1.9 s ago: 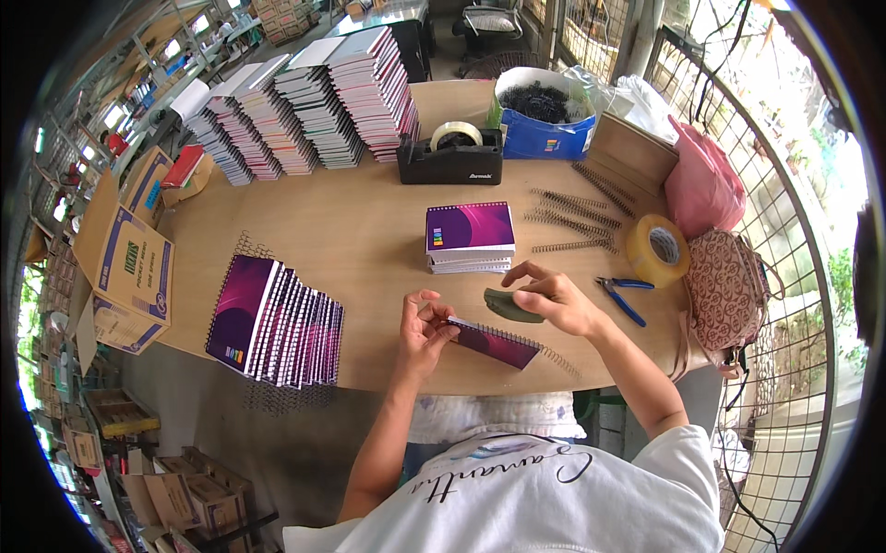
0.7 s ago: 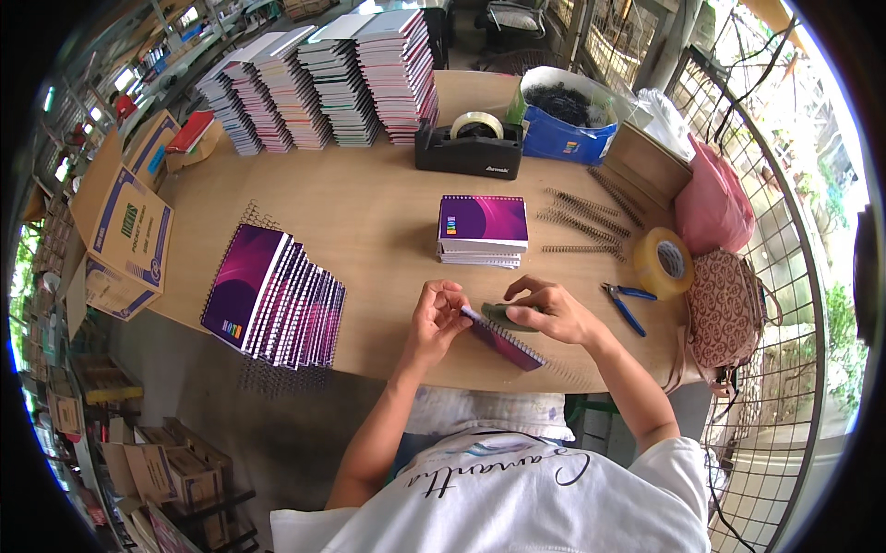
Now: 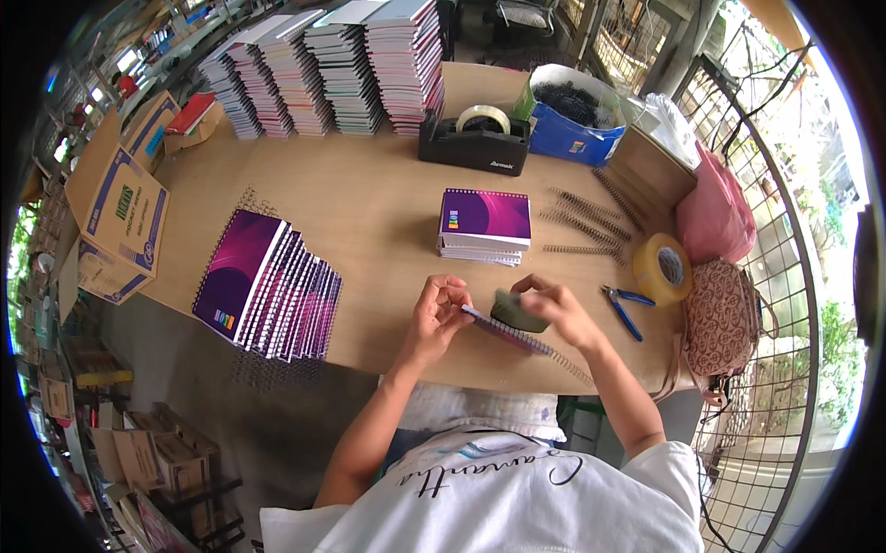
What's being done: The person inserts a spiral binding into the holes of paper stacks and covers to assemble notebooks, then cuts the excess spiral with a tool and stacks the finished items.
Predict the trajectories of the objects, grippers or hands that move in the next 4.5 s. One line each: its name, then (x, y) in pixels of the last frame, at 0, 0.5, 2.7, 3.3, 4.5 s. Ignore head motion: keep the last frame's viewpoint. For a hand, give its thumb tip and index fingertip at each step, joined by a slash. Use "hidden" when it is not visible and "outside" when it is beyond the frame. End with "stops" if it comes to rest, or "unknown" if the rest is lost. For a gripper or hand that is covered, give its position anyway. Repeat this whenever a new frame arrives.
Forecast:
purple spiral notebook: (505, 333) (505, 328) (504, 319) (516, 341) (503, 355)
dark green rubber pad: (519, 312) (546, 297) stops
blue-handled cutting pliers: (624, 304) (624, 304) (624, 304) (624, 304) (536, 296)
left hand: (474, 314)/(461, 286) (483, 313)/(481, 299) (487, 305)/(485, 299) (497, 316)/(496, 306) (483, 319)/(480, 316)
right hand: (523, 299)/(510, 313) (527, 316)/(527, 279) (505, 326)/(516, 295) (519, 346)/(521, 271) (539, 314)/(527, 294)

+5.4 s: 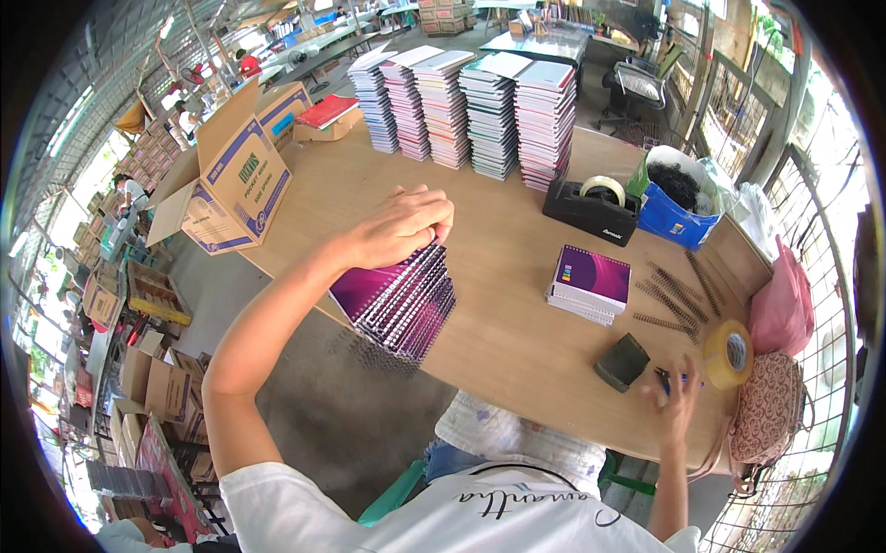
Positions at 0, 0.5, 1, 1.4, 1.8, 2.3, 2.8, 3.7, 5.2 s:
purple notebook with punched holes: (592, 274) (592, 274) (598, 271) (602, 278) (594, 273) (568, 342) (566, 349) (566, 351) (556, 358)
dark green rubber pad: (622, 362) (662, 367) (685, 359) (685, 359) (685, 359) (685, 359) (685, 359) (685, 359) (664, 365)
blue-handled cutting pliers: (670, 380) (717, 402) stops
black spiral binding coil: (663, 324) (663, 324) (663, 324) (663, 324) (661, 319) (659, 314) (625, 351) (618, 361) (618, 374)
left hand: (429, 234)/(433, 236) (565, 373)/(580, 341) (589, 303)/(625, 297) (599, 286)/(625, 277) (592, 264)/(581, 226) (555, 335)/(554, 325) (556, 341)/(554, 333) (557, 346)/(551, 338) (556, 360)/(541, 343)
right hand: (645, 391)/(668, 361) (631, 393)/(657, 358) (634, 403)/(667, 360) (659, 306)/(661, 289) (622, 287)/(639, 274) (654, 322)/(651, 307) (619, 360)/(617, 348) (610, 363)/(610, 354) (643, 401)/(658, 353)

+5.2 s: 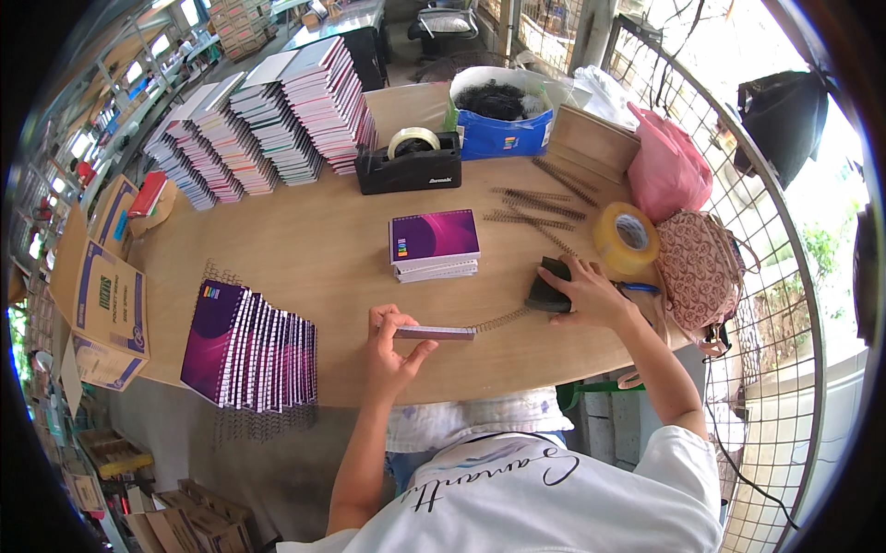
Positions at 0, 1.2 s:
purple notebook with punched holes: (435, 333) (475, 332)
dark green rubber pad: (551, 286) (513, 309)
black spiral binding coil: (504, 319) (547, 345)
left hand: (435, 336)/(411, 326) (483, 332)/(451, 314)
right hand: (553, 324)/(545, 272) (523, 290)/(519, 301)

